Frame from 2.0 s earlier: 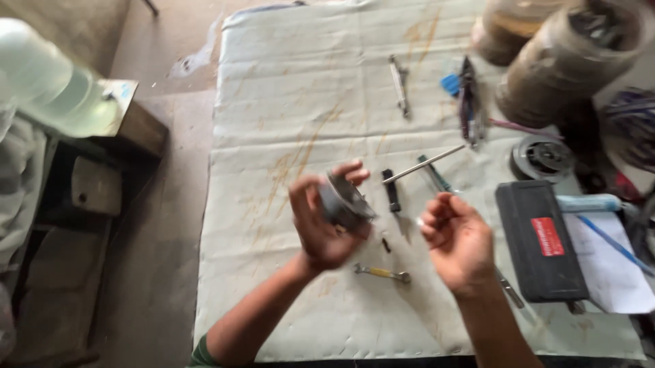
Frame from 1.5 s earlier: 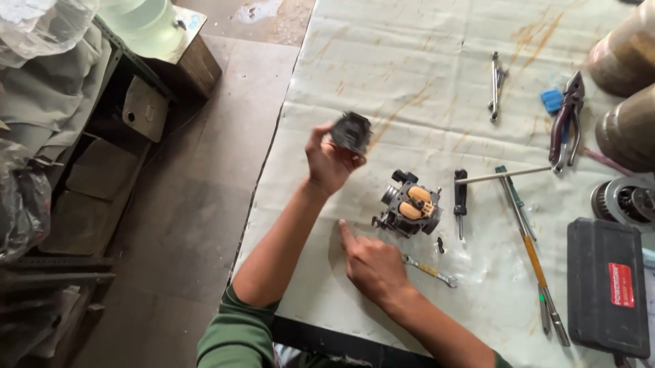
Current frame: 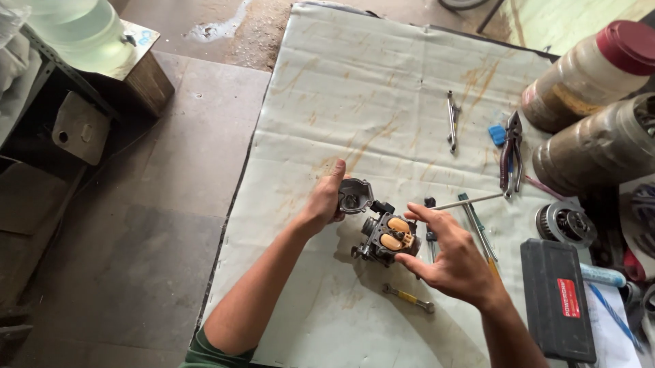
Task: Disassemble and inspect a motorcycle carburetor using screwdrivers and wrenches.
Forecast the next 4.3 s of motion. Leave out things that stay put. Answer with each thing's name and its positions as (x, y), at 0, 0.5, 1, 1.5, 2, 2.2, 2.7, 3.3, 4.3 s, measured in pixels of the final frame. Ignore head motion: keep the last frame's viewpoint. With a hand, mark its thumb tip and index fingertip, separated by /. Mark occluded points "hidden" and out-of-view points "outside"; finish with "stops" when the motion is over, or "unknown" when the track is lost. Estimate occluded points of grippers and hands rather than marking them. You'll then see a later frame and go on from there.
grey metal float bowl: (354, 195) (360, 192) (365, 181) stops
black-handled screwdriver: (431, 231) (431, 231) (431, 231) (431, 231) (431, 231) (431, 231) (431, 231) (431, 231) (440, 213)
left hand: (339, 160)/(359, 192) (353, 168)/(357, 185) (348, 169)/(338, 171) (377, 245)/(392, 210) (386, 250)/(400, 216) (389, 251)/(392, 219) (383, 247)/(392, 216) (385, 248)/(392, 218) (382, 256)/(394, 215)
right hand: (401, 258)/(412, 203) (405, 253)/(416, 207) (409, 255)/(429, 211) (402, 264)/(417, 217) (405, 258)/(411, 227) (413, 257)/(427, 205) (440, 243)/(421, 201) (440, 252)/(409, 223) (455, 212)/(439, 202)

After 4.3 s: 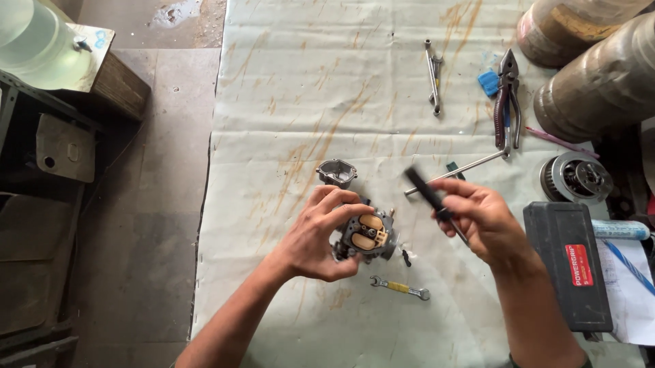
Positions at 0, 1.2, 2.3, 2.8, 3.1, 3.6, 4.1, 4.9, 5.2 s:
carburetor body: (366, 235) (377, 234) (381, 240) (381, 235) (389, 237) (392, 219) (392, 220) (398, 225) (395, 226)
orange plastic twin float: (368, 232) (379, 235) (384, 239) (382, 237) (370, 238) (360, 211) (357, 216) (362, 224) (358, 225)
black-handled screwdriver: (434, 201) (466, 214) (491, 226) (430, 236) (430, 250) (493, 328) (365, 310) (374, 307) (377, 305)
left hand: (355, 258)/(366, 211) (364, 253)/(387, 219) (367, 264)/(391, 218) (382, 271)/(340, 200) (379, 275)/(364, 206) (383, 257)/(387, 208) (378, 264)/(376, 186) (384, 273)/(379, 187) (383, 270)/(373, 186)
right hand: (448, 200)/(432, 188) (449, 231)/(450, 211) (485, 235)/(485, 223) (409, 261)/(411, 211) (392, 275)/(411, 207) (470, 306)/(483, 271) (366, 301)/(370, 286) (370, 307)/(376, 288) (374, 305)/(376, 289)

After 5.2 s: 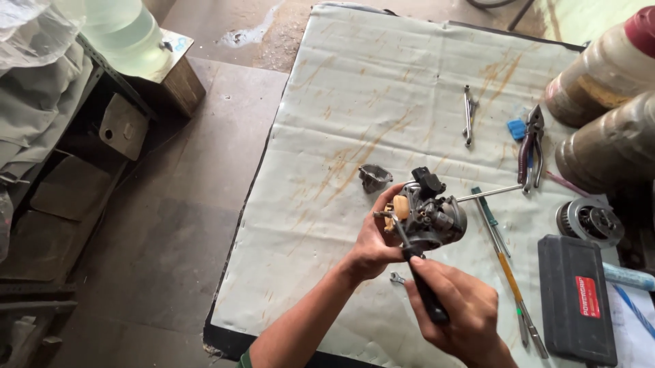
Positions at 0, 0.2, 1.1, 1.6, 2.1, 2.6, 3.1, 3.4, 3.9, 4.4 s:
carburetor body: (430, 215) (430, 209) (417, 227) (417, 245) (412, 245) (406, 244) (408, 244) (408, 247) (401, 241) (401, 243)
orange plastic twin float: (398, 210) (397, 205) (414, 222) (418, 240) (410, 241) (407, 239) (408, 240) (407, 243) (398, 238) (402, 240)
black-handled screwdriver: (420, 274) (426, 276) (448, 254) stops
thin metal float pin: hidden hidden hidden hidden (400, 249) (369, 234) (361, 176) hidden hidden hidden
left hand: (415, 252)/(408, 181) (414, 253)/(406, 181) (405, 253)/(411, 197) (389, 250)/(383, 224) (391, 255)/(394, 247) (355, 236)/(358, 235) (355, 176)/(354, 174) (353, 177)/(356, 167) (385, 253)/(394, 221) (387, 250)/(393, 225)
right hand: (410, 279)/(420, 260) (417, 276)/(430, 260) (433, 284)/(479, 215) (412, 278)/(433, 219) (404, 280)/(427, 221) (401, 279)/(422, 218) (401, 279)/(424, 220) (402, 281)/(423, 224) (398, 276)/(414, 218) (397, 279)/(413, 220)

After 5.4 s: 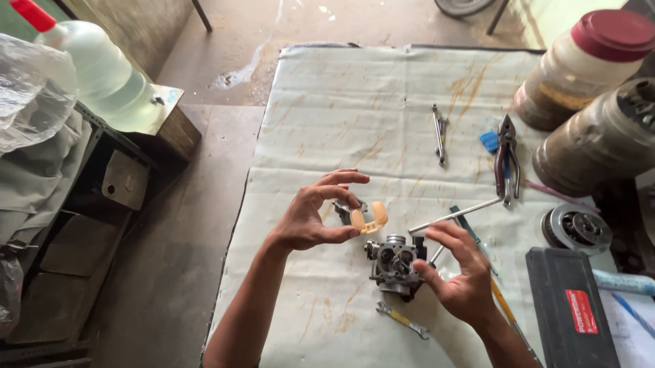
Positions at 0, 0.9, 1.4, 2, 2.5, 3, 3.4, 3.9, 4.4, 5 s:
grey metal float bowl: (346, 211) (346, 211) (346, 211) (346, 203) (359, 193) (352, 176) stops
carburetor body: (397, 265) (397, 265) (397, 265) (397, 265) (397, 265) (397, 265) (397, 265) (376, 248) (377, 227) (375, 232)
orange plastic twin float: (369, 218) (344, 181) (343, 196) (349, 200) (361, 191) (353, 171) (347, 171) stops
black-handled screwdriver: (435, 258) (435, 258) (435, 258) (435, 258) (435, 258) (435, 258) (416, 255) (413, 266) (405, 281) (448, 258)
small wrench with yellow grip: (402, 320) (402, 320) (402, 320) (402, 320) (402, 320) (402, 320) (402, 320) (402, 320) (386, 304) (396, 298)
left hand: (356, 235)/(356, 216) (343, 195)/(340, 178) (352, 211)/(335, 206) (350, 230)/(355, 179) (375, 214)/(361, 163) (365, 192)/(347, 160) (353, 223)/(336, 190) (374, 276)/(364, 225) (373, 251)/(358, 209) (381, 271)/(360, 205)
right hand: (414, 264)/(431, 231) (438, 193)/(426, 194) (448, 189)/(436, 191) (432, 168)/(415, 173) (403, 148)/(382, 156) (452, 259)/(456, 241) (413, 265)/(417, 250) (415, 259)/(436, 239) (389, 317)/(407, 263) (460, 264)/(470, 230)

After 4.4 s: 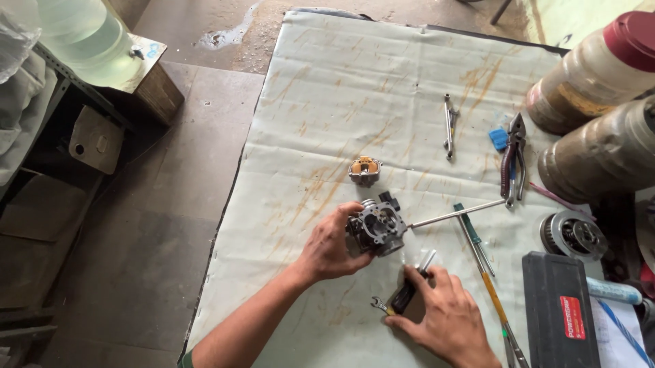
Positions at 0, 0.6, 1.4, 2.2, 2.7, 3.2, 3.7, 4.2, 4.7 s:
carburetor body: (378, 226) (371, 231) (363, 233) (365, 235) (365, 238) (367, 238) (368, 237) stops
black-handled screwdriver: (409, 286) (458, 266) (398, 191) (367, 208) (383, 220) (383, 221) (390, 204) (396, 211) (408, 197)
small wrench with yellow grip: (388, 310) (398, 301) stops
left hand: (372, 251)/(358, 206) (382, 274)/(362, 203) (381, 258)/(350, 216) (379, 259)/(352, 219) (382, 259)/(353, 223) (382, 259)/(355, 224) (380, 257)/(354, 222) (378, 256)/(350, 218) (376, 255)/(347, 216)
right hand: (387, 320)/(406, 264) (472, 272)/(481, 235) (443, 156)/(434, 151) (399, 179)/(393, 173) (431, 213)/(412, 206) (442, 217)/(412, 217) (419, 219)/(403, 188) (398, 233)/(405, 199) (392, 215)/(407, 183)

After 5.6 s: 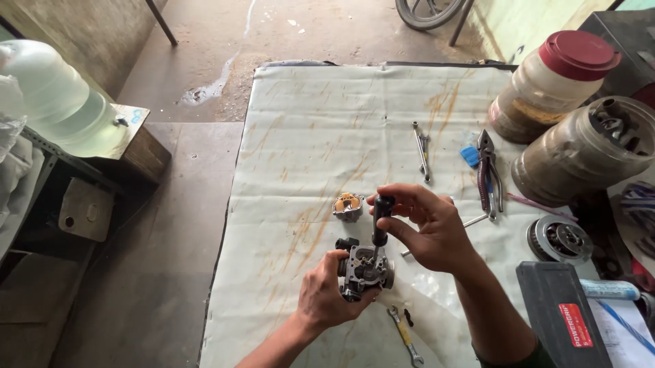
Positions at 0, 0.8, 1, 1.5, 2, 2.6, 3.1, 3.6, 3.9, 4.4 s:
black-handled screwdriver: (382, 223) (379, 226) (376, 225) (383, 223) (374, 223) (380, 228) (375, 226) (370, 237) (383, 235) (375, 234)
right hand: (380, 225)/(379, 192) (377, 232)/(379, 200) (384, 223)/(380, 197) (375, 230)/(379, 197) (373, 232)/(374, 192) (375, 238)/(379, 208) (376, 231)/(371, 194) (369, 245)/(366, 219) (389, 237)/(387, 211) (375, 253)/(377, 219)

